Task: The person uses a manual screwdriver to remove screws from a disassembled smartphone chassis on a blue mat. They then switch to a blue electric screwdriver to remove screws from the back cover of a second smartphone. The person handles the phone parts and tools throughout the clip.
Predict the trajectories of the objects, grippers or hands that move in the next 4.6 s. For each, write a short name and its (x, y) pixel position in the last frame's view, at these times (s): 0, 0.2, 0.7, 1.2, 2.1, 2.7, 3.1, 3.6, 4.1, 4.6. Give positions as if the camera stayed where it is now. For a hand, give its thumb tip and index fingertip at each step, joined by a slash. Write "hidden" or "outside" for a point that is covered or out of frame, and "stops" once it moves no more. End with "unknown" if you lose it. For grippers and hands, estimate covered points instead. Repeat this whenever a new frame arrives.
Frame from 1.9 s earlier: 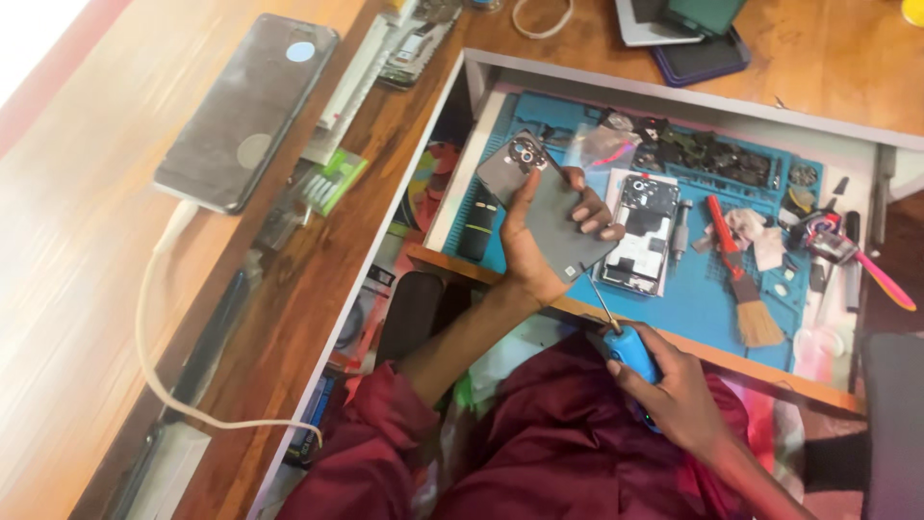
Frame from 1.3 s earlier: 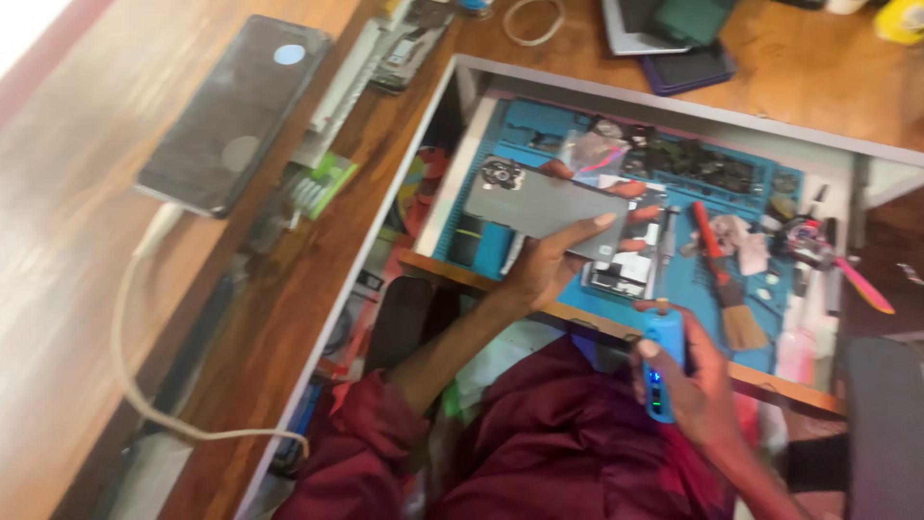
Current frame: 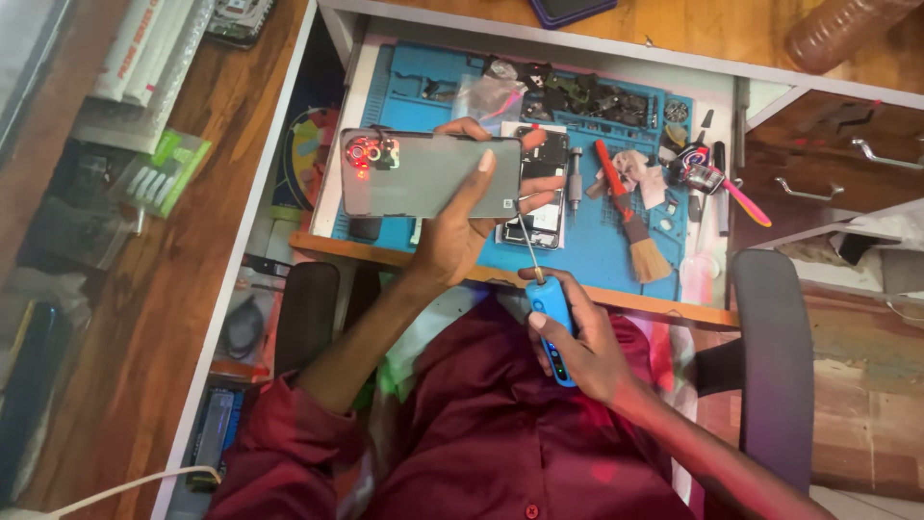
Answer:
grey phone back cover: (430, 176) (433, 176) (436, 184) (437, 194) (446, 201) (443, 193) (452, 202) (456, 215) (453, 202) (458, 200)
blue electric screwdriver: (552, 321) (549, 317) (551, 315) (549, 313) (551, 313) (570, 309) (557, 312) stops
left hand: (483, 155)/(482, 134) (489, 157)/(480, 135) (495, 164)/(482, 141) (493, 169)/(479, 146) (505, 178)/(491, 153) (506, 175)/(492, 144) (537, 202)/(521, 153) (545, 213)/(520, 165) (522, 192)/(517, 159) (524, 192)/(524, 158)
right hand: (533, 315)/(525, 276) (533, 312)/(526, 278) (534, 309)/(529, 277) (532, 306)/(530, 273) (535, 305)/(532, 271) (553, 304)/(551, 263) (544, 303)/(536, 269) (539, 300)/(536, 267) (540, 301)/(537, 269) (543, 297)/(543, 264)

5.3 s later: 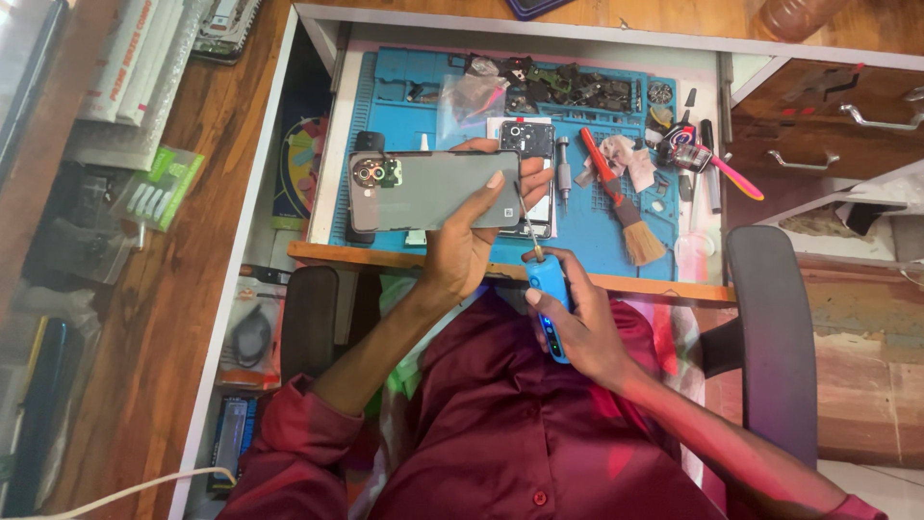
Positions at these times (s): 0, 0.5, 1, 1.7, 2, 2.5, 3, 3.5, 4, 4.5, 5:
grey phone back cover: (435, 191) (440, 192) (443, 194) (446, 192) (429, 186) (437, 168) (422, 162) (423, 164) (428, 163) stops
blue electric screwdriver: (549, 296) (555, 292) (558, 286) (563, 282) (601, 262) (576, 271) stops
left hand: (495, 178)/(494, 146) (503, 183)/(503, 150) (505, 184)/(505, 149) (508, 185)/(514, 139) (493, 181)/(499, 129) (476, 188)/(515, 168) (455, 167)/(491, 177) (453, 164)/(489, 177) (456, 166)/(498, 182) (464, 174)/(509, 191) (465, 171)/(509, 187)
right hand: (531, 290)/(529, 259) (536, 284)/(535, 252) (537, 282)/(537, 248) (542, 277)/(543, 243) (580, 250)/(577, 220) (557, 288)/(556, 233) stops

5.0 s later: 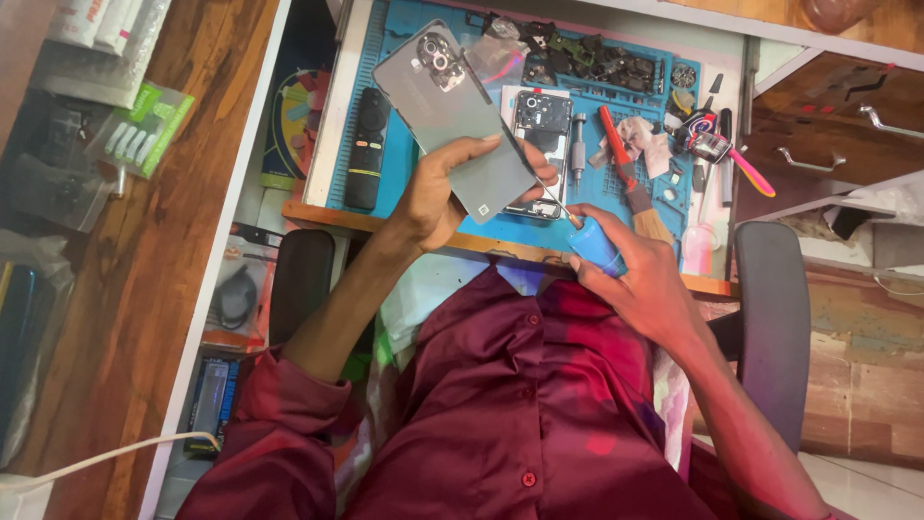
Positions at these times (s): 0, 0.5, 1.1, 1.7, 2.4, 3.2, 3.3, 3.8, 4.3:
grey phone back cover: (453, 121) (464, 125) (462, 126) (461, 123) (462, 123) (463, 126) (464, 128) (474, 141) (491, 152)
blue electric screwdriver: (595, 247) (593, 247) (594, 247) (601, 245) (598, 246) (598, 247) (596, 247) (629, 232) (588, 257)
left hand: (487, 135)/(532, 157) (499, 144)/(539, 161) (498, 141)/(543, 157) (496, 141)/(536, 160) (496, 141)/(536, 158) (496, 145)/(532, 163) (496, 146)/(533, 162) (507, 162)/(543, 177) (533, 176)/(569, 164)
right hand: (574, 264)/(578, 209) (572, 261)/(579, 209) (572, 261)/(580, 209) (584, 262)/(585, 206) (578, 261)/(582, 205) (582, 265)/(583, 206) (582, 265)/(583, 206) (605, 241)/(618, 189) (567, 268)/(573, 217)

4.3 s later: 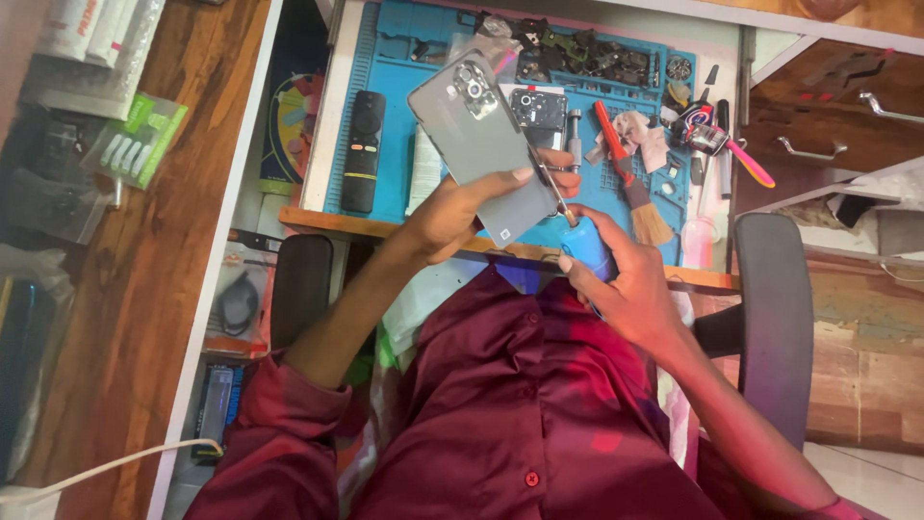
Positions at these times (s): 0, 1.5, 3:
left hand: (525, 172)/(561, 158) (542, 179)/(562, 169) (536, 165)/(558, 149)

